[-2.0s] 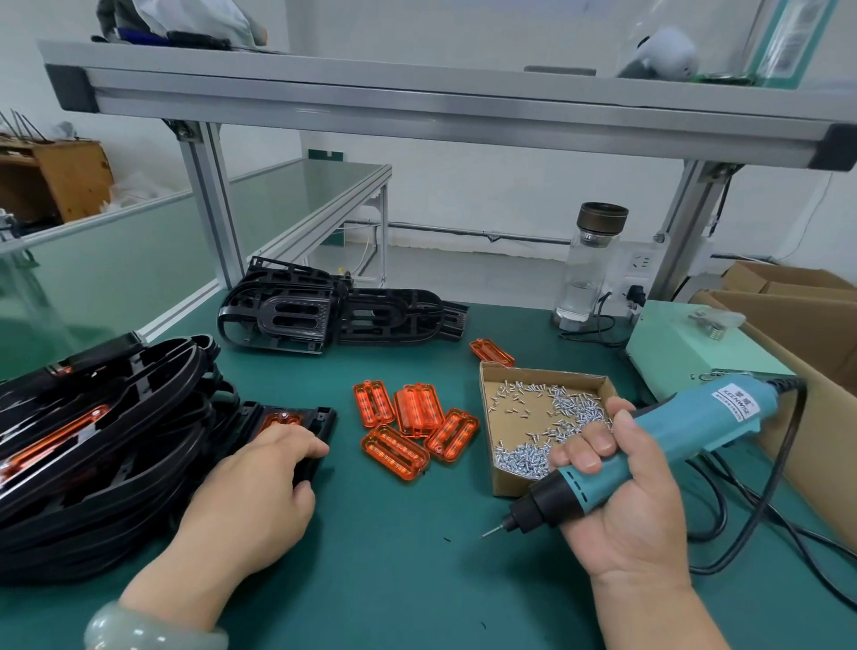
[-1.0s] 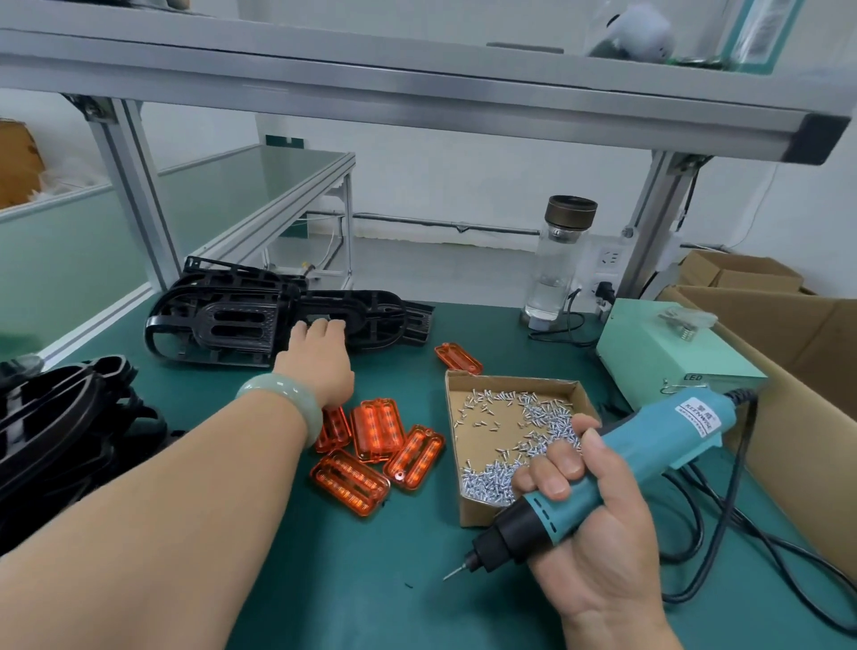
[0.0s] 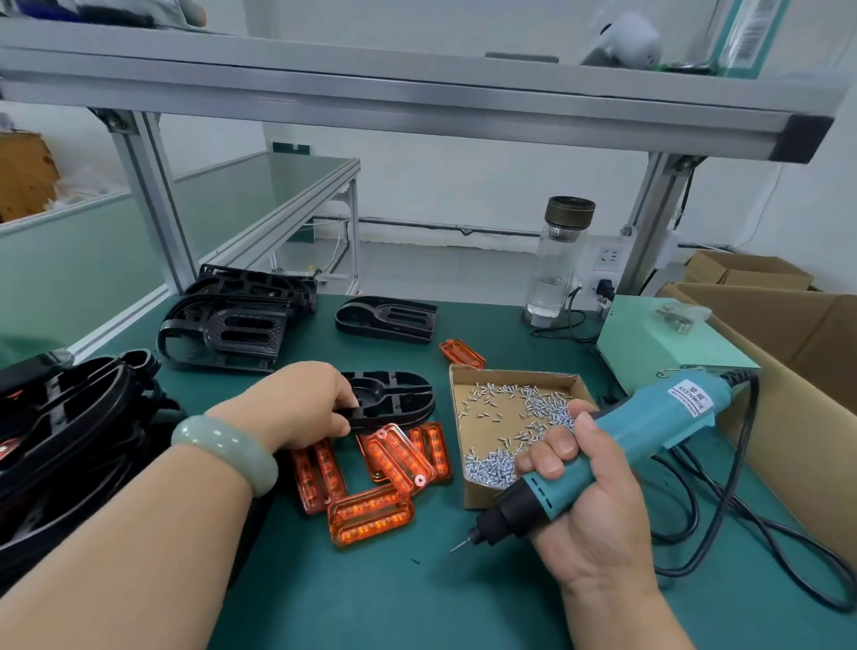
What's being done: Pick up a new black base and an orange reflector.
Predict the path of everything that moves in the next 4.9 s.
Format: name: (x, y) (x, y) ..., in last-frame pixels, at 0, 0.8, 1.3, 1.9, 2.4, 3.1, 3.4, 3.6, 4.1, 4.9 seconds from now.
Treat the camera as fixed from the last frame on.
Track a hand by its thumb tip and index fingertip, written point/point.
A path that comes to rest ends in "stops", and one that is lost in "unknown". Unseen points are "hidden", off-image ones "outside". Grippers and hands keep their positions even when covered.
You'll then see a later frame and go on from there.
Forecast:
teal electric screwdriver: (613, 449) (650, 456) (690, 469) (675, 468) (662, 467) (652, 466) stops
black plastic base: (364, 401) (368, 402) (416, 638) outside (429, 616) outside stops
orange reflector: (400, 458) (400, 458) (400, 458) (400, 458) (400, 458) (424, 493) (409, 456) (406, 446) (405, 479) (362, 586)
left hand: (349, 423)/(361, 404) (357, 481)/(366, 430) outside/(437, 566) outside/(453, 589) outside/(447, 552) (424, 479)/(416, 448) (400, 436)/(391, 427) (391, 429)/(385, 419) (397, 457)/(387, 443) (357, 569)/(358, 518)
right hand: (575, 416)/(572, 406) (621, 411)/(629, 413) (668, 414)/(673, 423) (654, 412)/(655, 417) (639, 414)/(640, 417) (638, 418)/(634, 415) (639, 418)/(634, 416) (640, 419)/(637, 415) (632, 413)/(632, 416) (632, 419)/(630, 418)

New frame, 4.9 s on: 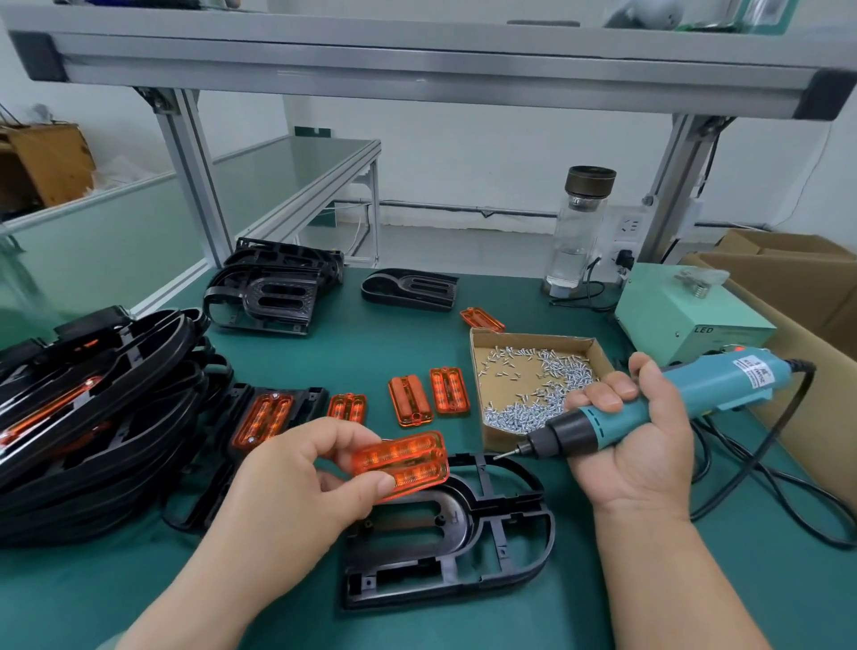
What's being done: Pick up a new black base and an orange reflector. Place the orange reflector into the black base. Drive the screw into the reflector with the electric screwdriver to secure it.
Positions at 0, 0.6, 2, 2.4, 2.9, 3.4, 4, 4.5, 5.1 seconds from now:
teal electric screwdriver: (653, 405) (651, 405) (654, 404) (654, 404) (650, 400) (648, 400) (633, 407) (614, 417) (607, 415)
orange reflector: (399, 466) (407, 518) (423, 492) stops
small silver screw: hidden hidden hidden hidden hidden hidden (382, 435) (431, 450) (442, 457)
left hand: (389, 484)/(390, 438) (402, 513)/(391, 493) (417, 482)/(405, 494) (451, 423)/(450, 421) (521, 405)/(514, 406) (495, 323)/(503, 323) (370, 434)/(374, 413) (423, 444)/(432, 451) (435, 456)/(445, 445)
right hand: (639, 362)/(638, 363) (630, 359)/(632, 363) (640, 361)/(639, 363) (637, 364)/(637, 361) (629, 358)/(632, 359) (633, 358)/(633, 356) (611, 359)/(617, 367) (606, 363)/(605, 382) (598, 362)/(594, 380)

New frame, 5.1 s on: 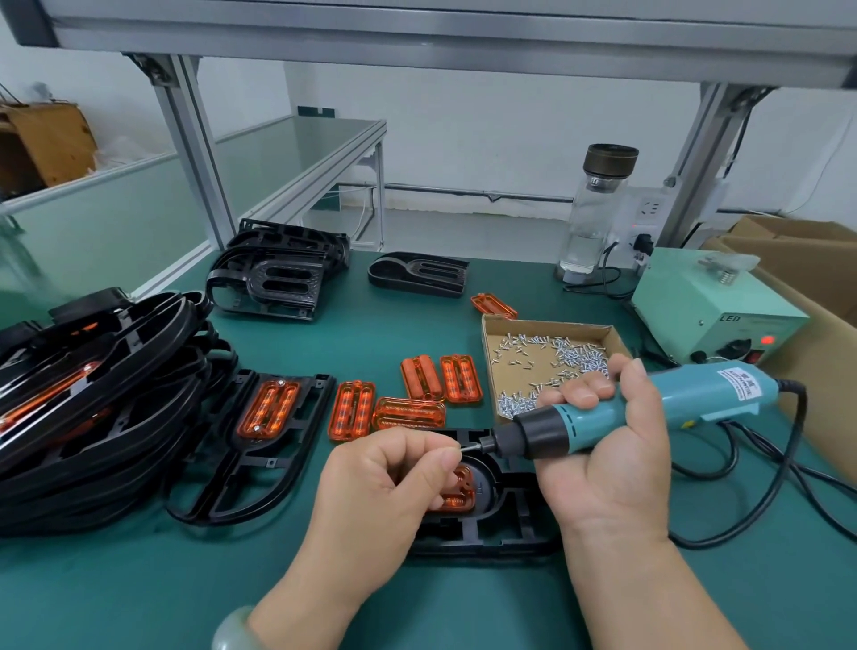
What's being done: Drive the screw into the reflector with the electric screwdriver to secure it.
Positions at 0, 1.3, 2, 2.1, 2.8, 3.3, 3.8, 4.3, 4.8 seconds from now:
teal electric screwdriver: (635, 409) (638, 409) (660, 406) (668, 402) (665, 382) (650, 379) (649, 375) (630, 344) (570, 316)
small silver screw: (458, 450) (455, 450) (462, 444) (468, 450) (469, 475) (469, 481) stops
left hand: (450, 449)/(462, 438) (451, 457)/(463, 464) (434, 443)/(449, 437) (442, 450)/(455, 457) (453, 468)/(462, 460) stops
right hand: (626, 353)/(622, 372) (629, 355)/(628, 365) (645, 350)/(647, 362) (642, 348)/(649, 365) (603, 349)/(614, 349) (583, 350)/(595, 346) (580, 352)/(595, 342) (532, 349)/(548, 328) (484, 350)/(489, 321)

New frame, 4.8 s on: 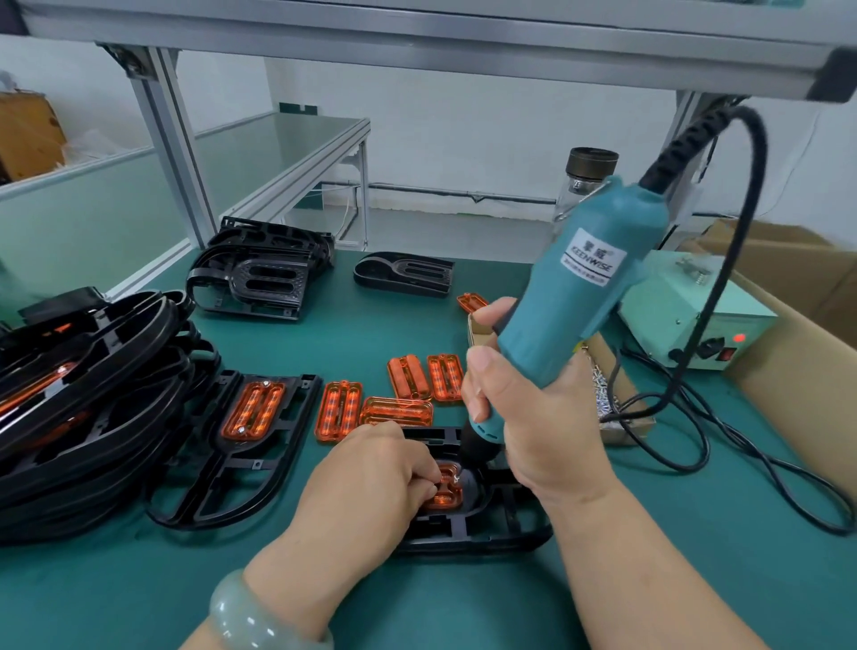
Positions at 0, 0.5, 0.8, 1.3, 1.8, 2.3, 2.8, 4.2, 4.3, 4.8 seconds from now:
teal electric screwdriver: (556, 315) (501, 305) (520, 306) (519, 313) (585, 335) (637, 335) (653, 337) (642, 339) (641, 340) (641, 358)
left hand: (441, 465)/(451, 457) (445, 465)/(457, 449) (445, 462)/(458, 449) (446, 462)/(457, 448) (443, 465)/(453, 449) (439, 455)/(452, 450) (508, 376)/(518, 364) (537, 356)/(515, 383) (526, 351)/(522, 370) (397, 370)/(404, 357)
right hand: (473, 349)/(477, 320) (432, 348)/(431, 313) (450, 351)/(456, 338) (443, 360)/(452, 342) (496, 356)/(498, 328) (575, 324)/(578, 308) (600, 315)/(608, 312) (595, 310)/(595, 314) (593, 311)/(594, 314) (609, 313)/(616, 331)

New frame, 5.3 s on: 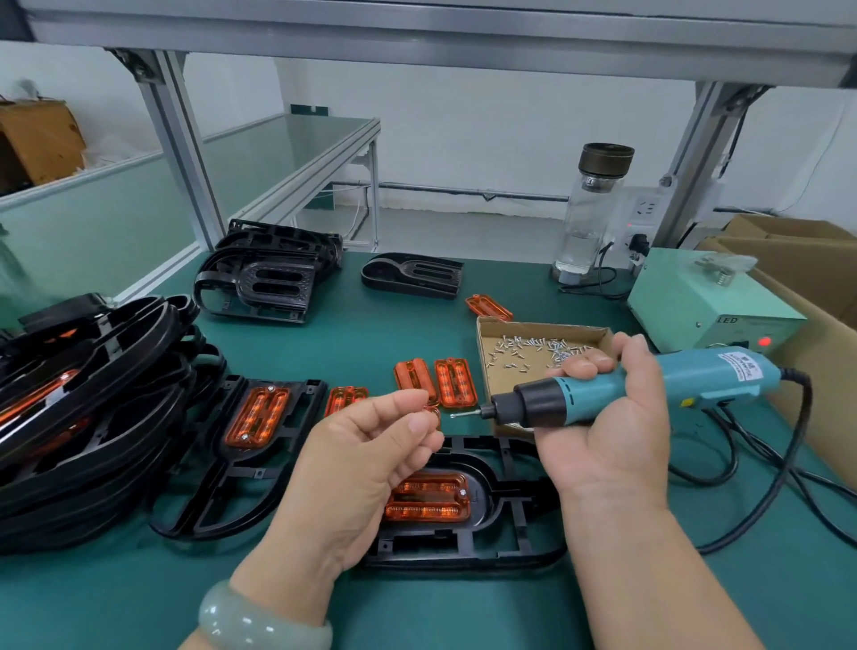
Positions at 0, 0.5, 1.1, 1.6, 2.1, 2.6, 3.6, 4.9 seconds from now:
teal electric screwdriver: (632, 389) (623, 391) (620, 391) (619, 392) (630, 383) (605, 365) (588, 355) (524, 309)
small silver screw: (434, 407) (444, 420) (446, 424) (454, 420) (446, 431) (432, 474) (432, 491) (427, 491)
left hand: (424, 425)/(430, 397) (432, 413)/(456, 425) (437, 413)/(444, 450) (450, 419)/(457, 422) (400, 505)/(408, 463) (442, 521)/(442, 464) (442, 521)/(443, 473) (445, 520)/(432, 489)
right hand: (620, 327)/(617, 349) (611, 333)/(609, 353) (604, 334)/(605, 355) (602, 336)/(603, 362) (602, 330)/(610, 353) (547, 329)/(560, 344) (514, 344)/(522, 335) (436, 350)/(440, 324)

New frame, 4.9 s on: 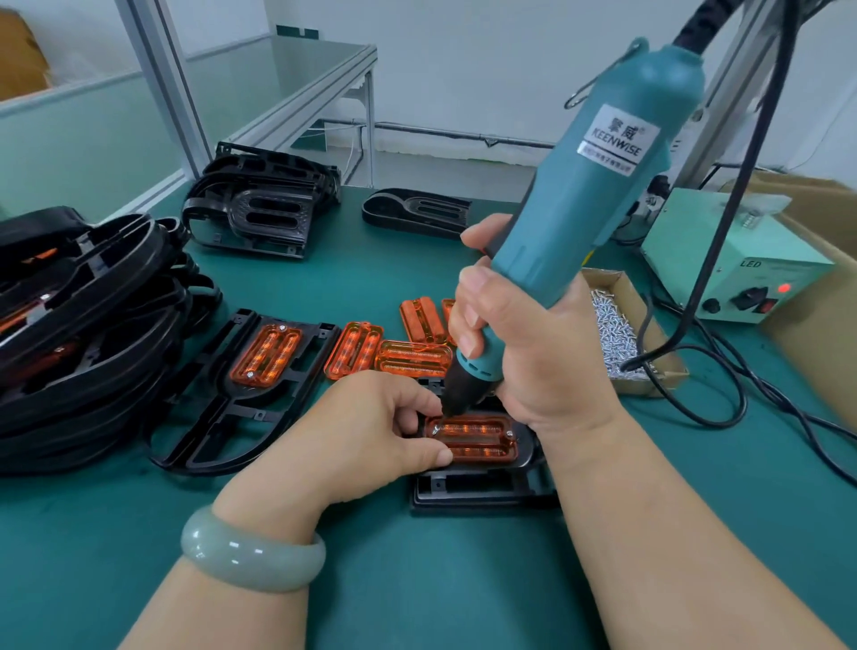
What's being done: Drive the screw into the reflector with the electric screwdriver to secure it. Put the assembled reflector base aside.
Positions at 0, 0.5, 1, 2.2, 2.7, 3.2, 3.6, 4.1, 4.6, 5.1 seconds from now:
teal electric screwdriver: (560, 228) (566, 231) (478, 215) (556, 243) (594, 257) (727, 278) (742, 311) (763, 328) (721, 327) (710, 324)
black plastic base: (505, 450) (505, 450) (505, 450) (505, 450) (505, 450) (505, 450) (505, 450) (471, 429) (327, 331) (346, 312)
orange reflector: (470, 440) (470, 440) (470, 440) (470, 440) (470, 440) (470, 440) (470, 440) (428, 434) (318, 349) hidden
left hand: (455, 453)/(444, 423) (455, 451)/(450, 414) (456, 455)/(411, 441) (465, 453)/(460, 434) (465, 451)/(455, 423) (456, 420)/(458, 413) (488, 367)/(497, 333) (438, 358)/(447, 321) (266, 308)/(294, 266) (381, 301)/(345, 285)
right hand: (458, 274)/(464, 244) (465, 275)/(469, 244) (383, 314)/(383, 270) (446, 303)/(447, 263) (482, 293)/(485, 259) (658, 248)/(667, 239) (692, 265)/(699, 267) (760, 272)/(756, 281) (700, 274)/(701, 278) (687, 271)/(686, 279)

